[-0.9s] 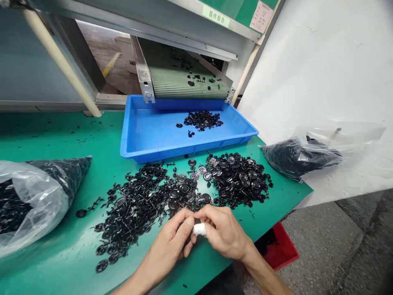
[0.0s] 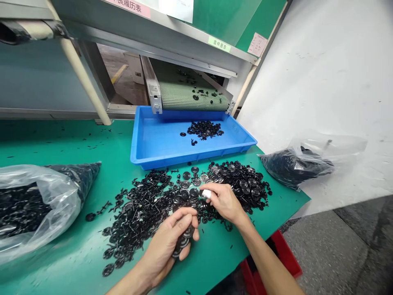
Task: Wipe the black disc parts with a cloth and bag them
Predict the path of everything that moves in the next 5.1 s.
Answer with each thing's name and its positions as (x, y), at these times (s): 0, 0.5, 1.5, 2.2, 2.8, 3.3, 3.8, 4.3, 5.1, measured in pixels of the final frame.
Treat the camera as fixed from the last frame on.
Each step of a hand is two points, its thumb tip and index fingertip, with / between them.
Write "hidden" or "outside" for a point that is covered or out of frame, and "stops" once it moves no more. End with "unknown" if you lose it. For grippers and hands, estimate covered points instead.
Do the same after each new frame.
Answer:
handful of black discs: (183, 240) (193, 245) (190, 240) (177, 238) (188, 248) (187, 241) (177, 243) (178, 249) (189, 240)
left hand: (195, 213)/(196, 215) (202, 223)/(199, 238) (197, 220)/(197, 241) (185, 208)/(190, 220) (197, 218)/(196, 236) (195, 217)/(197, 224) (187, 214)/(194, 212) (193, 208)/(193, 222) (198, 219)/(194, 235)
right hand: (211, 194)/(199, 192) (210, 236)/(203, 236) (206, 213)/(196, 217) (206, 189)/(197, 186) (207, 225)/(193, 224) (208, 201)/(196, 201) (210, 189)/(202, 192) (206, 208)/(203, 216) (206, 230)/(193, 227)

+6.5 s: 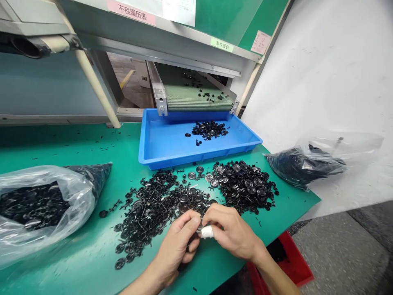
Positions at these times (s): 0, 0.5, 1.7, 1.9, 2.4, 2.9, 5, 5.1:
handful of black discs: (192, 241) (192, 232) (192, 244) (195, 240) (189, 247) (181, 238) hidden hidden
left hand: (202, 215)/(199, 228) (198, 212)/(197, 224) (203, 215)/(200, 230) (205, 217)/(200, 235) (203, 218)/(198, 233) (189, 213)/(187, 220) (355, 140)/(346, 136) (357, 144)/(349, 140)
right hand: (214, 227)/(204, 230) (209, 199)/(198, 200) (208, 222)/(196, 217) (214, 232)/(199, 226) (207, 219)/(201, 225) (195, 177)/(186, 174) unknown

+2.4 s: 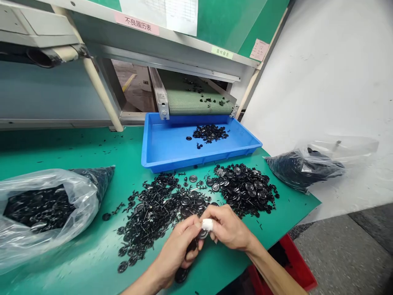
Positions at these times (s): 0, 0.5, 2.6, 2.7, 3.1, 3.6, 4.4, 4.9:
handful of black discs: (191, 249) (183, 241) hidden hidden hidden hidden hidden hidden
left hand: (205, 220)/(200, 236) (191, 216)/(189, 223) (352, 144)/(343, 140) (355, 148)/(346, 144) (357, 141)/(350, 139) (198, 187)/(204, 186) (183, 227)/(188, 221) (190, 239)/(192, 245)
right hand: (208, 222)/(203, 228) (196, 180)/(188, 177) unknown

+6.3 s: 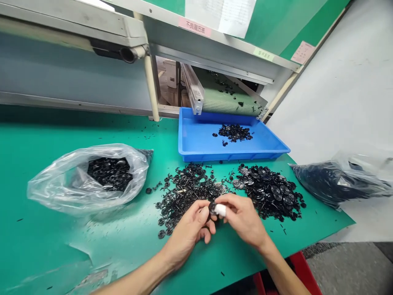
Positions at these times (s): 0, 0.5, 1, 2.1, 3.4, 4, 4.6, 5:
handful of black discs: (211, 213) (211, 228) (211, 222) (211, 232) (207, 223) (205, 234) (212, 234) (220, 231)
left hand: (210, 208)/(212, 211) (214, 214)/(211, 234) (214, 212)/(217, 216) (217, 214)/(214, 226) (209, 207)/(210, 211) (215, 210)/(215, 215) (220, 217)/(217, 224) (227, 225)/(222, 233)
right hand: (222, 209)/(213, 208) (222, 223)/(212, 222) (220, 192)/(210, 189) (223, 222)/(215, 223) (231, 205)/(219, 198) (229, 219)/(215, 213) (225, 227)/(220, 221) (231, 233)/(218, 227)

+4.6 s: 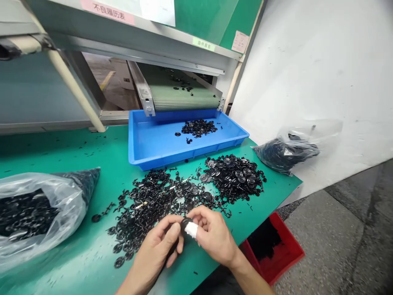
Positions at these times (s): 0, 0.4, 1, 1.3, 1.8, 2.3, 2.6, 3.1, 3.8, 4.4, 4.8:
handful of black discs: (175, 242) (184, 235) (175, 232) (169, 240) (185, 241) (189, 231) (178, 228) (175, 230) (182, 238) (182, 238) (180, 235)
left hand: (181, 221)/(183, 228) (189, 227)/(188, 236) (180, 214)/(184, 212) (180, 211)/(181, 224) (191, 223)/(187, 242) (190, 218)/(189, 236) (181, 211)/(185, 216) (184, 212)/(185, 215) (191, 213)/(193, 219) (190, 216)/(190, 240) (185, 213)/(192, 214)
right hand: (190, 229)/(184, 224) (197, 233)/(183, 231) (214, 194)/(206, 193) (215, 190)/(209, 188) (202, 234)/(194, 230) (199, 221)/(189, 224) (217, 197)/(213, 198) (219, 194)/(214, 197) (202, 219)/(197, 229) (197, 219)/(186, 222) (199, 185)/(192, 185)

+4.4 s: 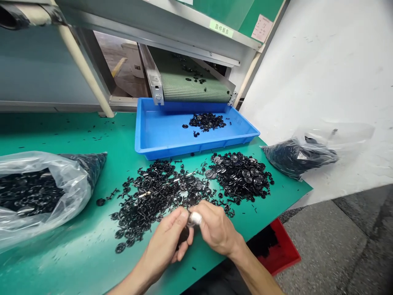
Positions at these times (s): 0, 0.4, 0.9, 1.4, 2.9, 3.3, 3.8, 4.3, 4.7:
handful of black discs: (184, 234) (181, 230) (181, 231) (182, 232) (175, 219) (180, 212) (189, 227) (186, 226) (175, 225)
left hand: (193, 212)/(191, 236) (188, 209)/(194, 210) (190, 205)/(192, 222) (187, 205)/(187, 225) (193, 214)/(193, 214) (184, 201)/(181, 204) (193, 212)/(190, 230) (188, 210)/(189, 231) (181, 203)/(188, 205)
right hand: (199, 216)/(188, 217) (204, 181)/(197, 180) (205, 208)/(194, 215) (198, 216)/(190, 218) (209, 177)/(202, 178) (210, 201)/(200, 201) (201, 226)/(187, 220) (196, 213)/(183, 212) (212, 183)/(199, 184)

